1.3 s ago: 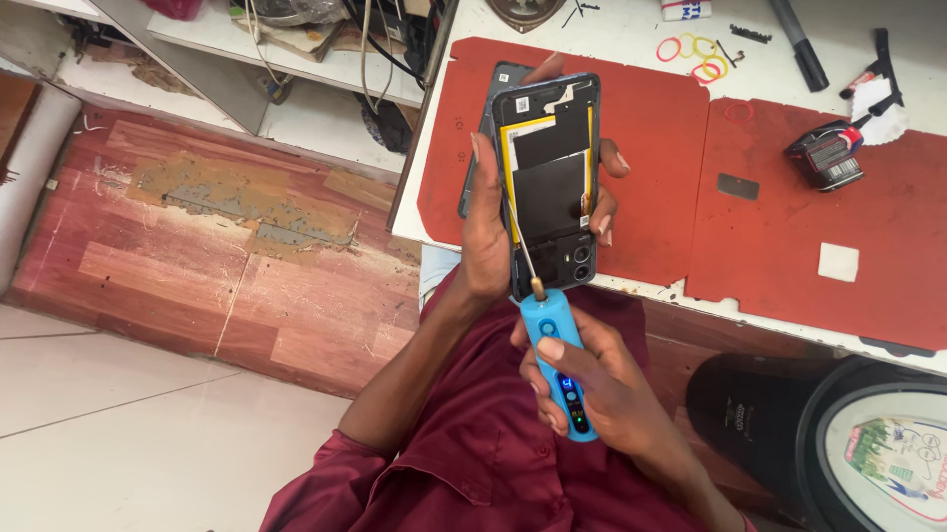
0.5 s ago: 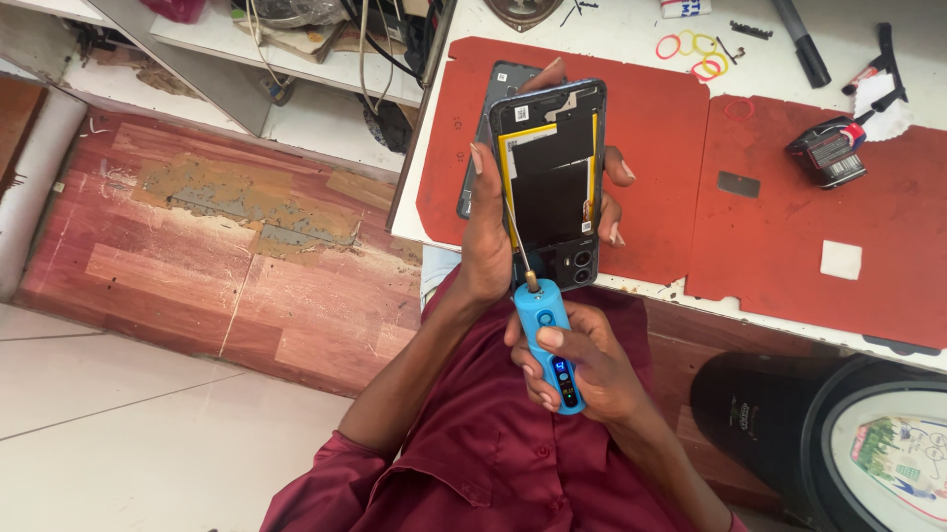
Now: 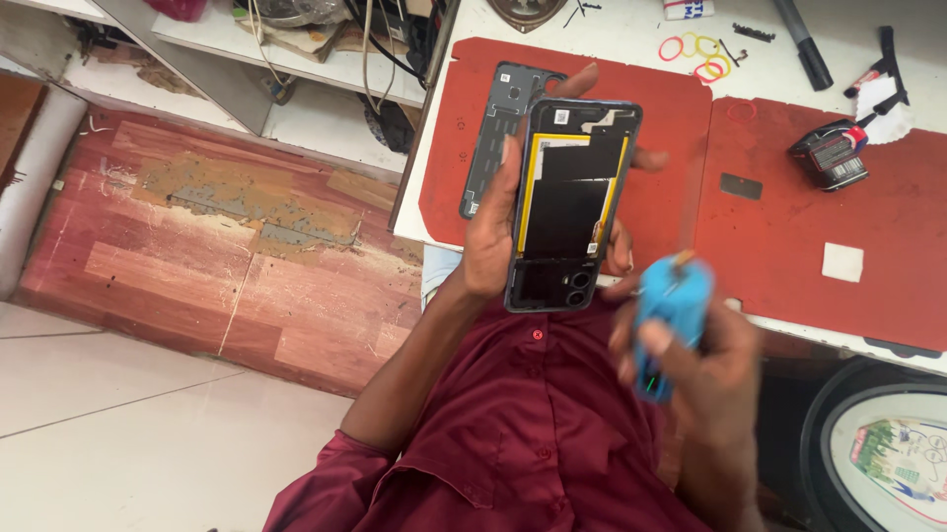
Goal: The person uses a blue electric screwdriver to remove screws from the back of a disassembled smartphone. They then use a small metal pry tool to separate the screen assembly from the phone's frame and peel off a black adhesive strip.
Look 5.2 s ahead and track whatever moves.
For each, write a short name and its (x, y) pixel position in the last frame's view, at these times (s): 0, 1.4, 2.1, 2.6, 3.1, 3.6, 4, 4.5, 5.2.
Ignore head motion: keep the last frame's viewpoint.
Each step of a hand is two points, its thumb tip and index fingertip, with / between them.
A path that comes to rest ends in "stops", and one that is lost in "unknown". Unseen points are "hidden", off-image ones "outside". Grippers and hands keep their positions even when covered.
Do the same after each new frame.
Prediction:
smartphone with exposed battery: (570, 204) (527, 186) (525, 187) (521, 186) (517, 184) (514, 182) (509, 181) (505, 185) (494, 186)
blue electric screwdriver: (669, 325) (686, 317) (650, 345) (652, 348) (658, 355) (663, 361) (659, 362) (651, 366) (680, 355)
left hand: (493, 136)/(581, 83) (563, 177)/(592, 140) (550, 194)/(578, 159) (547, 192)/(572, 157) (544, 190)/(569, 155) (541, 189)/(562, 153) (537, 191)/(555, 152) (535, 202)/(545, 151) (509, 191)/(530, 146)
right hand: (649, 328)/(633, 293) (664, 294)/(653, 260) (621, 333)/(609, 302) (624, 332)/(609, 308) (631, 341)/(616, 315) (634, 348)/(621, 322) (634, 350)/(618, 322) (626, 349)/(612, 320) (648, 343)/(640, 309)

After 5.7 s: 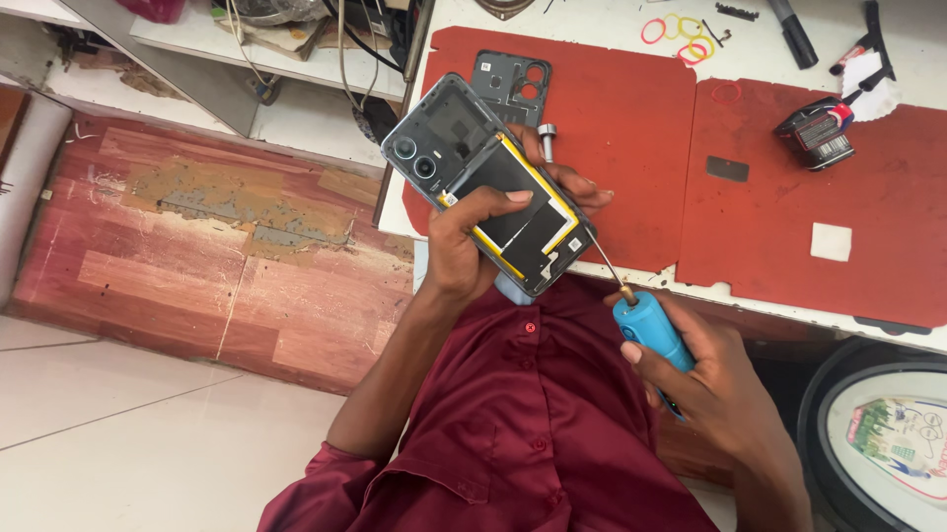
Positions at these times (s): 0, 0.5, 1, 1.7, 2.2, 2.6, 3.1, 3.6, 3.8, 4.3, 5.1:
blue electric screwdriver: (657, 350) (654, 355) (643, 356) (641, 354) (640, 359) (614, 369) (624, 358) (638, 352) (641, 357) (647, 349) (583, 323)
left hand: (513, 198)/(534, 153) (512, 198)/(525, 157) (511, 201)/(525, 150) (512, 204)/(525, 151) (512, 205)/(524, 149) (523, 216)/(520, 160) (514, 213)/(529, 154) (514, 206)/(531, 154) (517, 207)/(534, 155) (531, 202)/(544, 146) (542, 195)/(527, 161)
right hand: (623, 343)/(618, 305) (624, 351)/(619, 313) (611, 348)/(603, 312) (612, 344)/(600, 306) (611, 342)/(600, 310) (593, 351)/(578, 314) (592, 347)/(585, 313) (604, 345)/(599, 301) (609, 350)/(603, 304) (616, 338)/(608, 296) (550, 313)/(556, 274)

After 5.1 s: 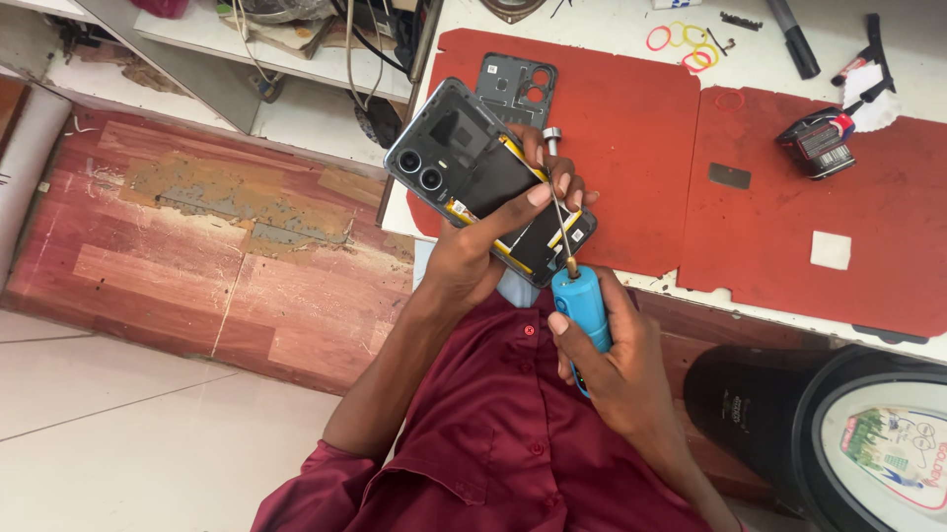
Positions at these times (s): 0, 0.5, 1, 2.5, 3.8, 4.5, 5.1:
smartphone with exposed battery: (490, 183) (486, 192) (482, 201) (501, 218) (513, 214) (538, 249) (475, 227)
blue electric screwdriver: (586, 325) (583, 331) (584, 337) (594, 320) (658, 317) (717, 287) (763, 295)
left hand: (548, 197)/(534, 163) (546, 210)/(531, 165) (542, 217)/(521, 171) (557, 223)/(565, 205) (578, 243)/(582, 220) (605, 271)/(604, 239) (585, 236)/(515, 161)
right hand: (553, 315)/(559, 276) (553, 320)/(556, 290) (553, 332)/(559, 292) (559, 323)/(575, 294) (613, 311)/(632, 273) (659, 267)/(704, 242) (756, 270)/(757, 256)

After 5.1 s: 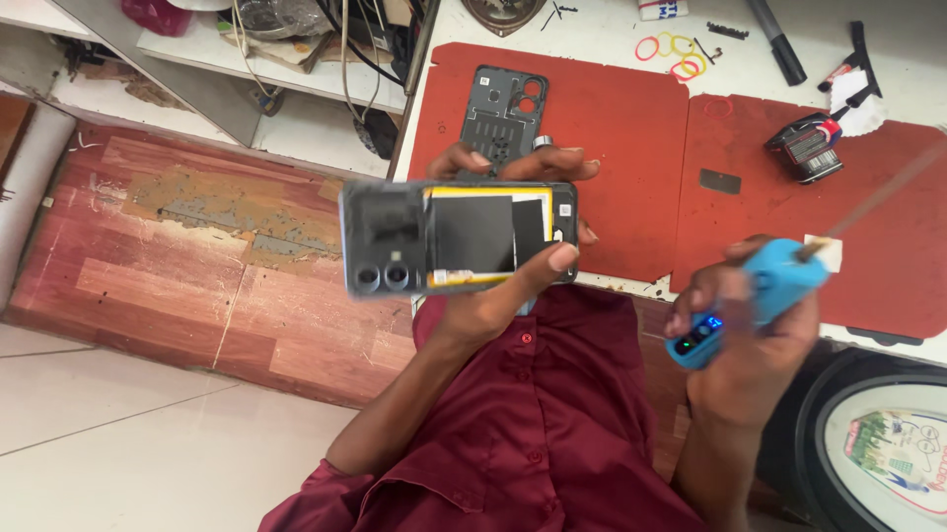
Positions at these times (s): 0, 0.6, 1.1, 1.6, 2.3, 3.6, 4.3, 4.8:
smartphone with exposed battery: (460, 236) (465, 227) (479, 231) (476, 239) (473, 243) (471, 240) (466, 238) (462, 234)
blue electric screwdriver: (747, 299) (700, 310) (629, 337) (592, 342) (587, 341) (590, 341) (584, 349) (586, 355)
left hand: (568, 244)/(498, 171) (569, 217)/(523, 160) (582, 236)/(538, 162) (576, 231)/(536, 164) (575, 239)/(532, 174) (576, 238)/(542, 169) (571, 233)/(529, 175) (568, 231)/(524, 178)
right hand: (739, 274)/(741, 259) (698, 284)/(680, 250) (608, 320)/(598, 278) (574, 318)/(566, 286) (570, 315)/(561, 284) (572, 314)/(563, 293) (563, 324)/(558, 308) (565, 331)/(558, 309)

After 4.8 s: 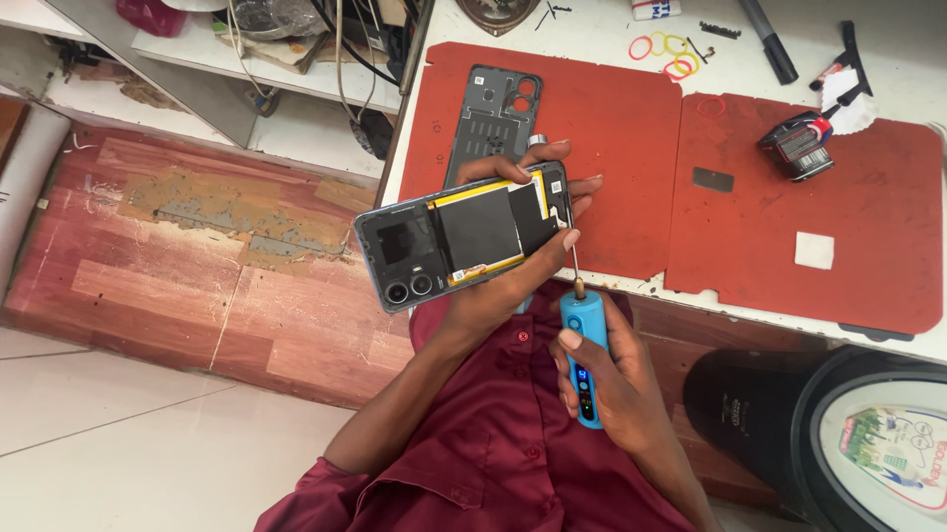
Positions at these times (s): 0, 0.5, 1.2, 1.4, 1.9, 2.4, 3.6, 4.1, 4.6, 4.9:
blue electric screwdriver: (587, 355) (586, 354) (589, 362) (587, 362) (589, 367) (591, 376) (596, 397) (621, 380) (590, 366) (599, 365)
left hand: (571, 231)/(529, 178) (572, 231)/(531, 181) (573, 230)/(529, 178) (569, 229)/(525, 176) (567, 225)/(521, 177) (553, 209)/(513, 173) (554, 204)/(514, 173) (549, 203)/(521, 168) (577, 236)/(543, 180) (573, 234)/(538, 183)
right hand: (567, 331)/(559, 309) (567, 329)/(561, 306) (569, 335)/(557, 317) (569, 334)/(558, 317) (569, 343)/(557, 323) (571, 351)/(559, 331) (576, 372)/(560, 350) (600, 363)/(584, 335) (572, 348)/(562, 322) (579, 345)/(569, 319)

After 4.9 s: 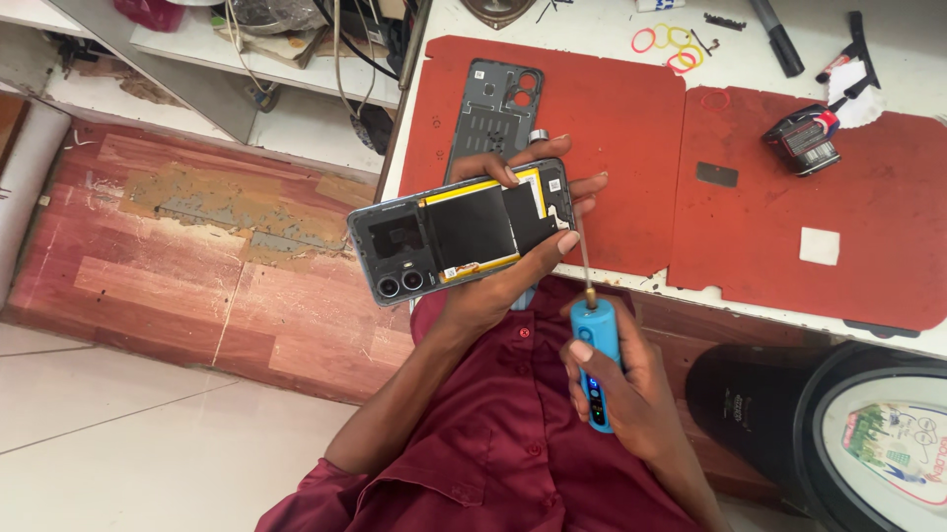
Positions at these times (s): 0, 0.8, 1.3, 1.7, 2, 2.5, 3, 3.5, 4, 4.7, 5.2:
smartphone with exposed battery: (465, 229) (469, 231) (474, 238) (466, 249) (483, 272) (490, 282) (513, 298) (500, 288) (505, 294) (514, 300) (508, 295)
blue electric screwdriver: (598, 362) (597, 356) (594, 349) (614, 356) (603, 376) (600, 388) (598, 405) (605, 397) (604, 401) (605, 400) (612, 386)
left hand: (570, 231)/(534, 179) (573, 231)/(529, 185) (576, 238)/(530, 190) (571, 241)/(515, 178) (582, 256)/(518, 165) (525, 249)/(518, 131) (592, 260)/(530, 212) (583, 262)/(524, 168) (503, 269)/(531, 141) (590, 258)/(518, 189) (603, 262)/(564, 176)
right hand: (578, 342)/(568, 316) (577, 338)/(568, 310) (570, 328)/(566, 301) (589, 337)/(580, 303) (586, 357)/(569, 321) (583, 364)/(565, 335) (577, 379)/(565, 353) (590, 378)/(571, 345) (591, 379)/(573, 346) (589, 376)/(575, 344) (594, 368)/(589, 324)

